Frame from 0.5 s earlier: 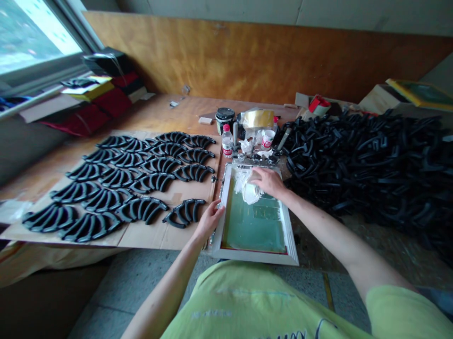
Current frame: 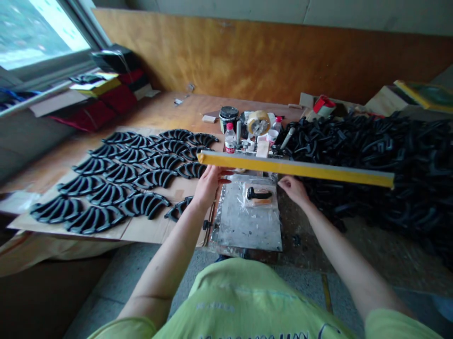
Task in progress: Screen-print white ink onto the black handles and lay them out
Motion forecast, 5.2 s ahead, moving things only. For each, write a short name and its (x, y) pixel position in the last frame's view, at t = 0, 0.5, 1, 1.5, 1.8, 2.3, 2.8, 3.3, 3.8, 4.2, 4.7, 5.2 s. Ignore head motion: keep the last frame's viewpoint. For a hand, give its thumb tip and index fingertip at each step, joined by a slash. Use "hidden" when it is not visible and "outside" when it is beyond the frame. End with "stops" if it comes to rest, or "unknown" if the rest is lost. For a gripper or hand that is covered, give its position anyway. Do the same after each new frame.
black plastic handle: (258, 195) (228, 209) (166, 219) (166, 218) (165, 219) (166, 218) (164, 216) (167, 195) (171, 193) (215, 191) (238, 193) (231, 191)
black plastic handle: hidden hidden hidden (307, 204) (263, 195) (255, 194) stops
bunch of black handles: (180, 209) (180, 209) (180, 209) (180, 209) (180, 209) (186, 206) (187, 208) (188, 187) (190, 187) (183, 189) stops
left hand: (216, 162)/(224, 159) (230, 208)/(234, 214) (173, 219)/(177, 226) (185, 220)/(181, 216) (189, 213)/(186, 211) (199, 208)/(188, 211) (199, 217)/(189, 213) (199, 193)/(189, 192) (199, 193)/(198, 190) (214, 198)/(209, 197) (241, 204)/(230, 203) (233, 199)/(223, 199)
right hand: (280, 183)/(279, 180) (247, 217)/(245, 212) unknown

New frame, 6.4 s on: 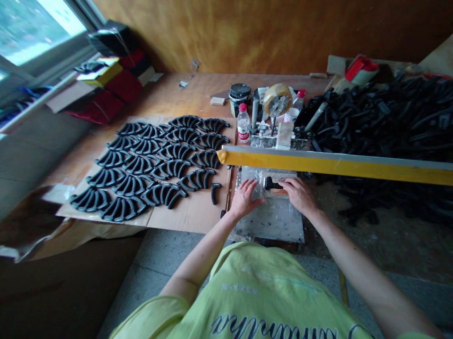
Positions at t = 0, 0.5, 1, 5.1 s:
left hand: (263, 200)/(258, 182) (267, 200)/(261, 174) (264, 199)/(263, 177) (262, 187)/(260, 177)
right hand: (286, 188)/(278, 184) (282, 194)/(280, 178) (285, 200)/(283, 179) (286, 191)/(283, 181)

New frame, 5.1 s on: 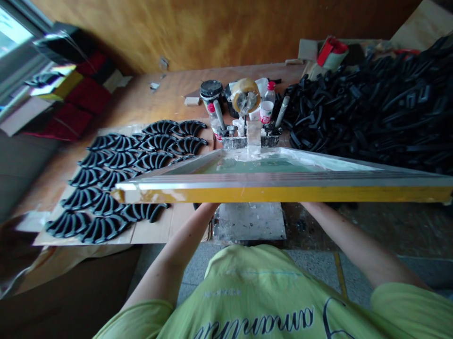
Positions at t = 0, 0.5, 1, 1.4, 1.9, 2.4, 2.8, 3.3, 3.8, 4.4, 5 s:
screen printing frame: (273, 179) (273, 179) (266, 181) (254, 205) (253, 204) (253, 207) (260, 191) (274, 175) stops
small ink squeegee: (254, 135) (254, 135) (254, 135) (253, 151) (251, 193) (248, 173) (250, 134) stops
black plastic handle: hidden (256, 187) (256, 187) hidden hidden hidden hidden (253, 186) (238, 203) (238, 203) (184, 208)
left hand: (242, 188)/(240, 178) (244, 200)/(239, 174) (175, 168)/(200, 169) (221, 204)/(216, 190) (221, 203)/(218, 191) (220, 203)/(216, 191) (185, 170)/(204, 166) (223, 189)/(230, 190) (242, 208)/(238, 210) (239, 207)/(238, 209) (185, 205)/(187, 207)
right hand: (265, 190)/(263, 179) (268, 199)/(266, 172) unknown

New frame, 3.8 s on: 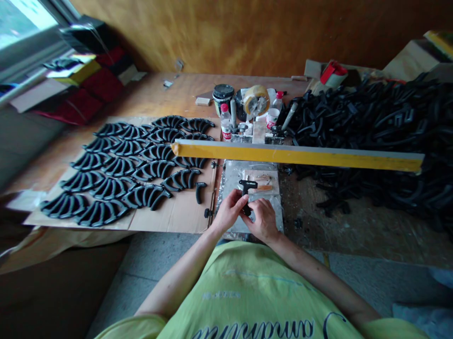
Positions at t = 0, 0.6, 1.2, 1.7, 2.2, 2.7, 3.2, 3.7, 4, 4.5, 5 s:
black plastic handle: (199, 191) (199, 191) (199, 191) (199, 191) (200, 187) (200, 174) (201, 178) stops
black plastic handle: (246, 191) (246, 191) (187, 198) stops
left hand: (248, 197)/(244, 200) (246, 196)/(243, 199) (187, 196)/(189, 199) (191, 198)/(187, 198) (201, 194)/(197, 194) (200, 182)/(195, 179) (249, 198)/(247, 178) (247, 195)/(246, 173) stops
right hand: (242, 211)/(246, 208) (240, 213)/(244, 206) (270, 193)/(267, 174) (268, 193)/(265, 173) (268, 193)/(266, 173) (268, 194)/(265, 174) (268, 196)/(267, 179) (267, 196)/(264, 175) (268, 197)/(266, 179) (267, 197)/(265, 173) (267, 196)/(265, 175)

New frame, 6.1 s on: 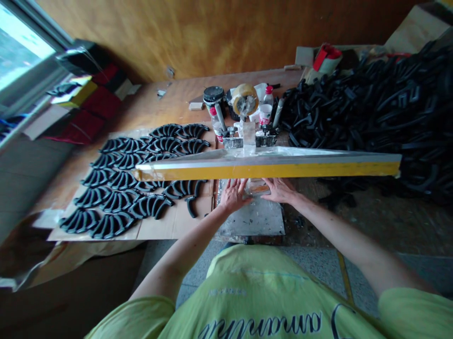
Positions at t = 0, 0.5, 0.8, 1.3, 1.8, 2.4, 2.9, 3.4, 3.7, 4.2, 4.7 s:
screen printing frame: (263, 165) (263, 165) (263, 165) (263, 165) (263, 165) (263, 165) (263, 165) (263, 165) (257, 159) (252, 204) (252, 200)
small ink squeegee: (249, 135) (249, 135) (249, 135) (249, 135) (249, 135) (249, 135) (249, 135) (249, 135) (249, 135) (249, 135) (247, 165)
black plastic handle: hidden hidden hidden hidden hidden hidden hidden (303, 186) (251, 183) hidden hidden
left hand: (251, 199)/(246, 179) (252, 196)/(247, 181) (251, 196)/(245, 186) (246, 196)/(240, 177) (246, 198)/(240, 176) (246, 198)/(242, 177) (233, 203)/(228, 186) (218, 193)/(215, 185) (185, 156)/(196, 150) (200, 191)/(211, 185) (222, 202)/(220, 193)
right hand: (263, 197)/(259, 178) (259, 199)/(258, 180) (258, 198)/(257, 184) (259, 198)/(261, 175) (262, 183)/(268, 168) (266, 187)/(273, 173) (313, 190)/(311, 183) (299, 191)/(299, 184) (255, 186)/(251, 184) unknown

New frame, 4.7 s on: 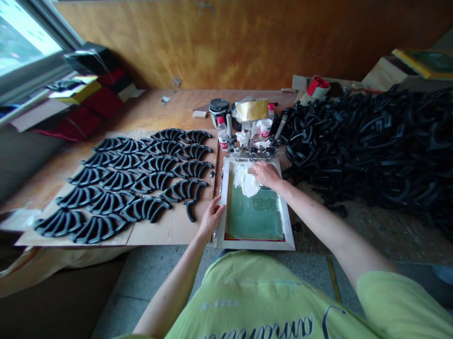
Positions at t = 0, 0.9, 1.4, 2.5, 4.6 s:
screen printing frame: (256, 203) (260, 206) (277, 166) (285, 164) (285, 164)
small ink squeegee: (252, 171) (253, 155) (253, 144) stops
black plastic handle: hidden hidden (255, 188) (243, 201) (234, 193)
black plastic handle: hidden hidden (333, 209) (329, 208) (322, 197)
left hand: (225, 206)/(222, 197) (216, 193)/(218, 189) (214, 172)/(219, 170) (246, 207)/(247, 209) (239, 198)/(237, 197)
right hand: (255, 175)/(253, 176) (261, 156)/(259, 142) (262, 190)/(261, 185) (321, 206)/(331, 207) (314, 201)/(326, 198)

